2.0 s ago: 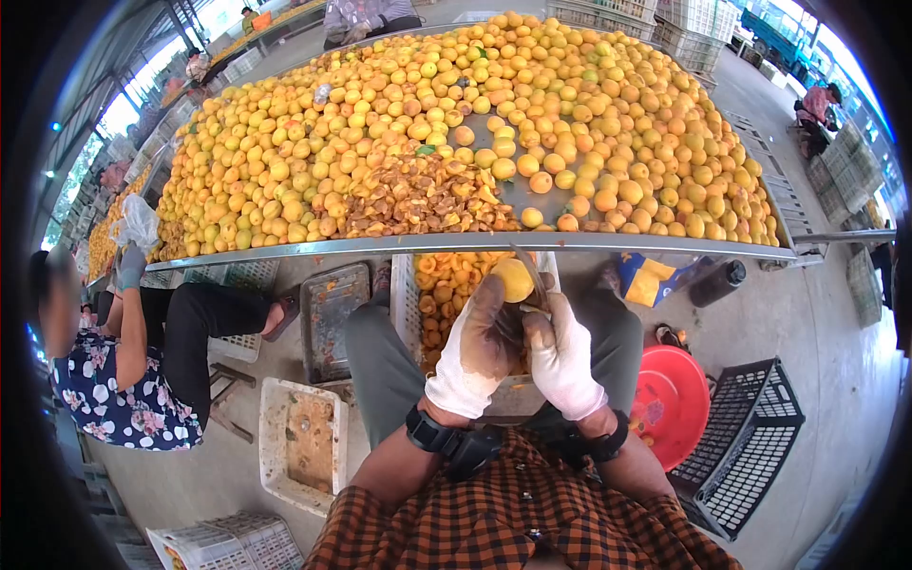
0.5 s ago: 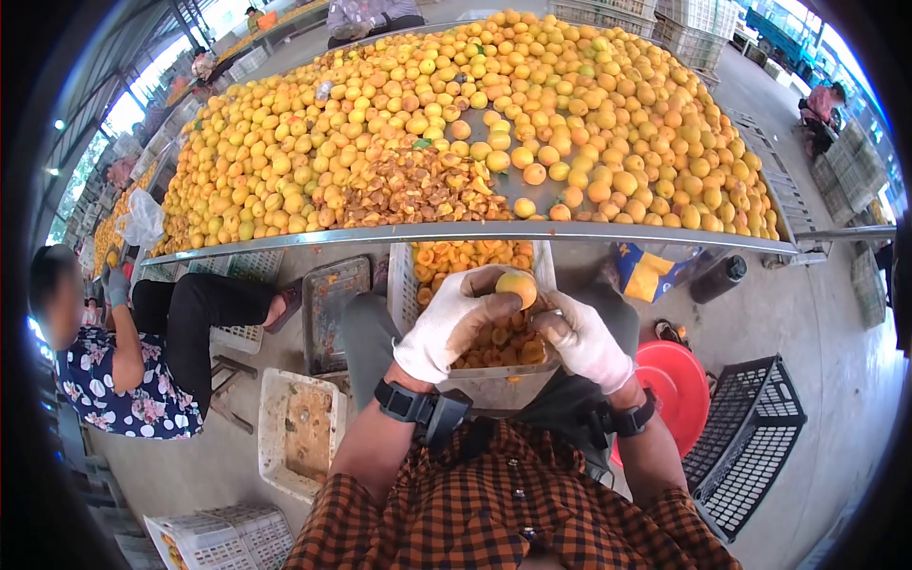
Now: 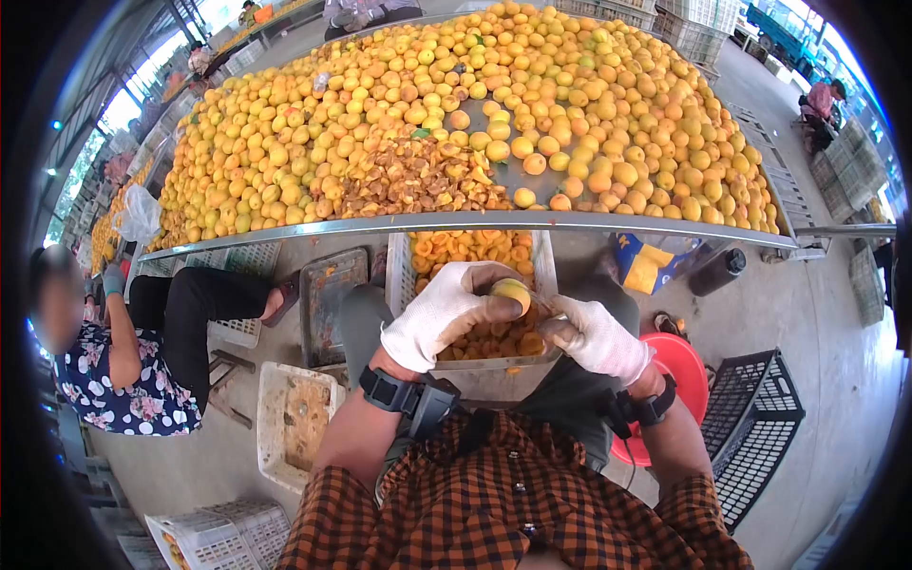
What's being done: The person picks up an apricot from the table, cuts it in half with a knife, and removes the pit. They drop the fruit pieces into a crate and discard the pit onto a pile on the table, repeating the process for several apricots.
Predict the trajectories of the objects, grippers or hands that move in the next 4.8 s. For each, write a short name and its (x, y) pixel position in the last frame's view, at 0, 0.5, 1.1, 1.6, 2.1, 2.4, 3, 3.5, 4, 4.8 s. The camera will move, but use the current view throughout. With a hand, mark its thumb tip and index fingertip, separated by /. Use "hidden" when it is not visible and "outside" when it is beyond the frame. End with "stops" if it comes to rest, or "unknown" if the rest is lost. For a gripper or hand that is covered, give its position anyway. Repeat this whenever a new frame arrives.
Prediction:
curved knife with red handle: (543, 306) (616, 252) (589, 209) (579, 216) (592, 217) (565, 203) (545, 218) (563, 212) (567, 222) (549, 230)
yellow apricot: (510, 296) (512, 281) (507, 295) (502, 297) (503, 281) (497, 274) (456, 257) (477, 270) (492, 280) (488, 292)
left hand: (514, 315)/(525, 292) (503, 271)/(524, 267) (485, 272)/(519, 283) (483, 276)/(511, 282) (495, 263)/(505, 252) (482, 252)/(500, 244) (442, 243)/(461, 247) (457, 252)/(482, 255) (476, 260)/(499, 261) (478, 270)/(493, 281)
right hand: (545, 331)/(542, 321) (627, 239)/(589, 236) (588, 194)/(559, 185) (588, 201)/(558, 193) (563, 197)/(552, 194) (543, 188)/(529, 187) (513, 206)/(508, 205) (536, 186)/(527, 178) (535, 195)/(525, 193) (542, 205)/(522, 206)

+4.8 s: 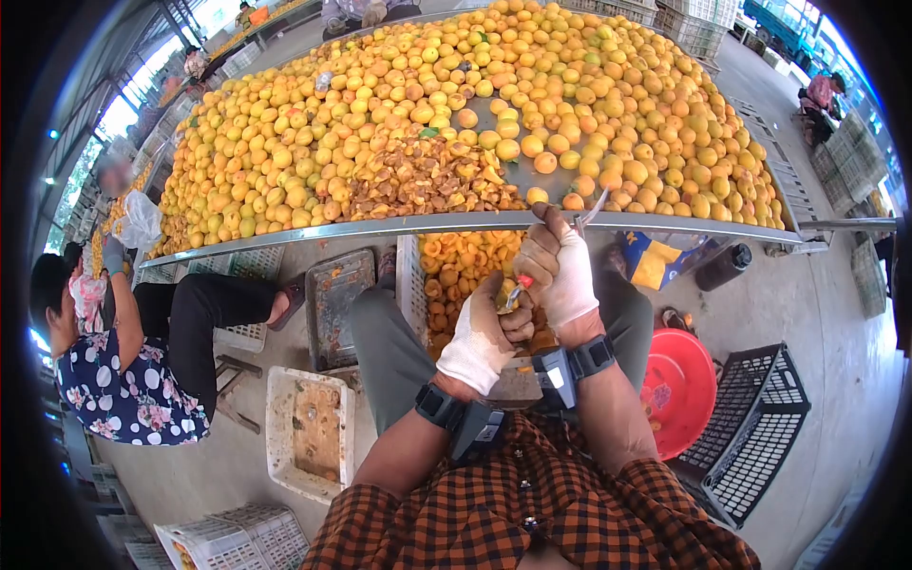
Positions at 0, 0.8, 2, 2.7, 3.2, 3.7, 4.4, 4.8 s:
curved knife with red handle: (570, 232) (551, 249) (593, 257) (549, 281) (552, 283) (558, 300) (562, 317) (563, 322)
yellow apricot: (507, 295) (520, 262) hidden hidden hidden hidden hidden hidden
yellow apricot: (537, 197) (537, 197) (532, 253) (524, 256) (537, 266) (537, 277) (536, 292) (537, 301)
left hand: (496, 272)/(513, 284) (471, 188)/(452, 158) (509, 242)/(537, 231) (498, 253)/(538, 252) (518, 260)/(542, 255) (532, 276)/(548, 259) (547, 310)/(552, 282) (548, 321)/(551, 293)
right hand: (563, 207)/(542, 208) (525, 257)/(529, 250) (550, 281)/(550, 240) (544, 302)/(552, 269) (546, 301)/(558, 269) (549, 320)/(555, 296) (553, 335)/(552, 323) (560, 340)/(557, 327)

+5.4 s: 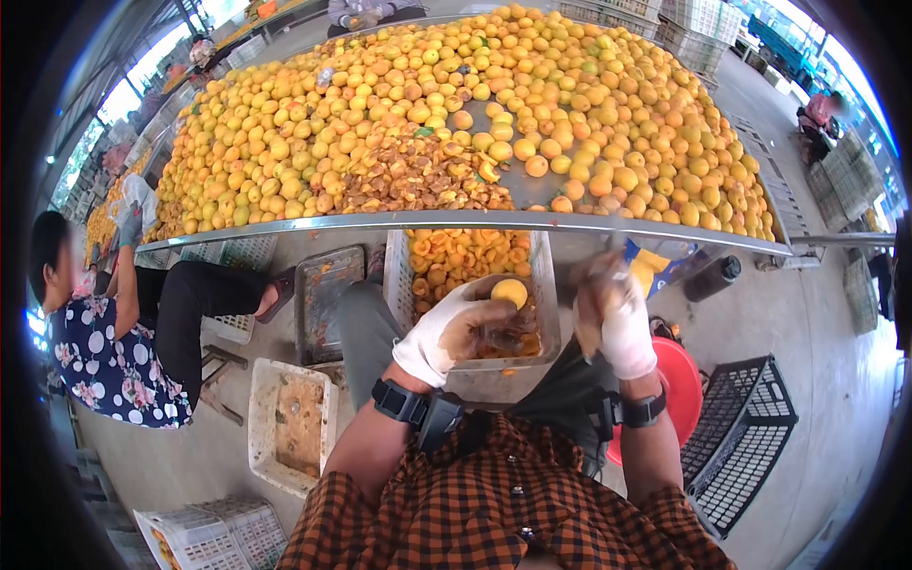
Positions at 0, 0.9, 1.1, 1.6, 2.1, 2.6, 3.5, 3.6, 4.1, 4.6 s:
curved knife with red handle: (608, 271) (595, 222) (589, 220) (602, 226) (587, 237) (573, 226) (597, 246) (597, 248) (600, 235) (574, 228)
yellow apricot: (509, 295) (518, 299) (515, 303) (521, 296) (509, 286) (503, 280) (505, 289) (508, 291) (518, 275) (503, 282)
left hand: (507, 292)/(526, 285) (497, 284)/(527, 291) (498, 291)/(524, 293) (506, 273)/(531, 277) (501, 268)/(521, 268) (492, 260)/(509, 264) (497, 269)/(512, 278) (499, 267)/(514, 278) (505, 251)/(522, 253) (492, 265)/(509, 262)
right hand: (602, 278)/(581, 277) (566, 214)/(562, 201) (590, 200)/(562, 203) (593, 202)/(563, 201) (573, 209)/(554, 210) (561, 201)/(544, 207) (577, 216)/(557, 214) (576, 219)/(556, 219) (579, 210)/(562, 211) (542, 210)/(535, 215)

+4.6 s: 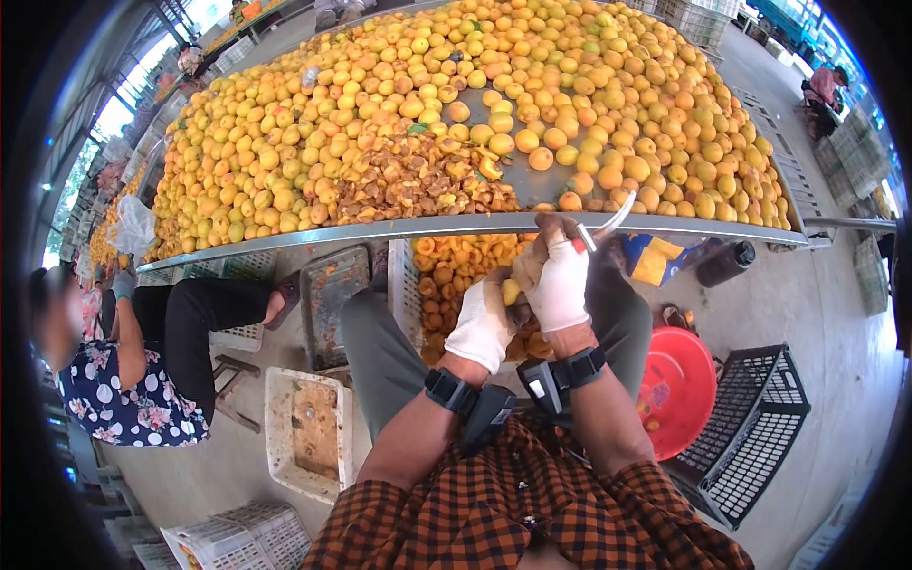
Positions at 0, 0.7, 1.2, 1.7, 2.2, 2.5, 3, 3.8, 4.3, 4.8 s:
curved knife with red handle: (586, 239) (569, 223) (562, 227) (597, 251) (610, 251) (611, 251) (620, 256) (608, 249) (602, 260) (592, 251)
yellow apricot: (510, 291) (480, 260) (478, 279) (496, 282) (511, 294) (524, 291) (520, 293) (524, 308) (520, 296) (508, 300)
left hand: (498, 274)/(516, 269) (468, 252)/(487, 251) (462, 266)/(482, 262) (477, 269)/(495, 265) (494, 280)/(517, 271) (505, 279)/(522, 272) (504, 277)/(524, 276) (510, 291)/(524, 300) (509, 274)/(521, 283) (511, 289)/(520, 288)
right hand: (549, 220)/(542, 225) (534, 214)/(528, 218) (526, 210)/(529, 208) (560, 217)/(551, 212) (572, 222)/(563, 220) (571, 222)/(565, 223) (599, 226)/(591, 235) (582, 227)/(563, 231) (570, 232)/(552, 236) (555, 227)/(539, 234)

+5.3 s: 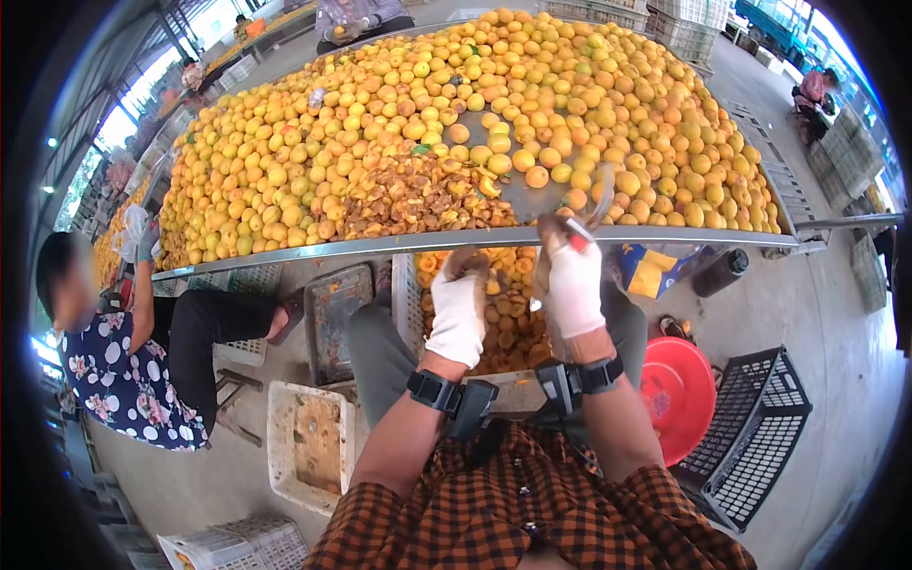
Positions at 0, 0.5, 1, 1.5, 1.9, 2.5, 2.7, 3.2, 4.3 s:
curved knife with red handle: (581, 234) (493, 220) (498, 172) (610, 255) (627, 242) (569, 272) (556, 287) (542, 288) (546, 284)
yellow apricot: (467, 268) (463, 235) (434, 260) hidden hidden hidden hidden hidden hidden
orange apricot: (537, 177) (537, 177) (537, 177) (543, 170) (552, 199) (524, 252) (518, 262) (517, 276) (530, 262)
left hand: (489, 271)/(483, 250) (453, 224)/(439, 206) (426, 234)/(429, 222) (546, 176)/(534, 157) (550, 215)/(553, 178) (513, 247)/(532, 233) (497, 256)/(531, 242) (492, 267)/(529, 255) (510, 273)/(520, 253)
right hand: (544, 228)/(543, 225) (469, 227)/(468, 228) (478, 174)/(484, 168) (591, 252)/(582, 248) (602, 244)/(598, 231) (553, 283)/(542, 279) (548, 311)/(551, 290) (534, 314)/(542, 281) (536, 302)/(538, 290)

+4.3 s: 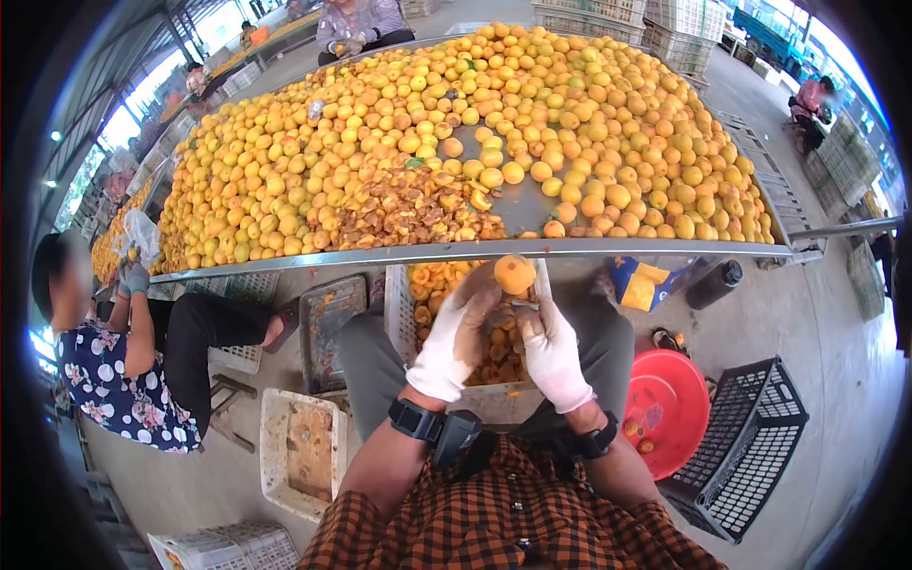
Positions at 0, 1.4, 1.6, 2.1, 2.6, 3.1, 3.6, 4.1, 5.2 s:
curved knife with red handle: (530, 295) (552, 336) (552, 342) (622, 252) (569, 255) (588, 243) (573, 239) (585, 262) (571, 255)
orange apricot: (514, 274) (523, 321) (514, 334) (526, 327) (508, 326) (508, 329) (510, 317) (507, 302) (512, 306)
left hand: (493, 284)/(505, 265) (521, 332)/(532, 304) (509, 357)/(522, 329) (506, 291)/(540, 307) (489, 300)/(518, 313) (505, 305)/(524, 315) (504, 297)/(520, 303) (506, 296)/(507, 286) (510, 283)/(523, 297)
right hand: (520, 313)/(523, 301) (550, 355)/(548, 352) (551, 364)/(550, 352) (618, 234)/(595, 222) (570, 247)/(540, 246) (572, 229)/(540, 236) (558, 228)/(533, 233) (559, 239)/(545, 241) (551, 241)/(536, 244)

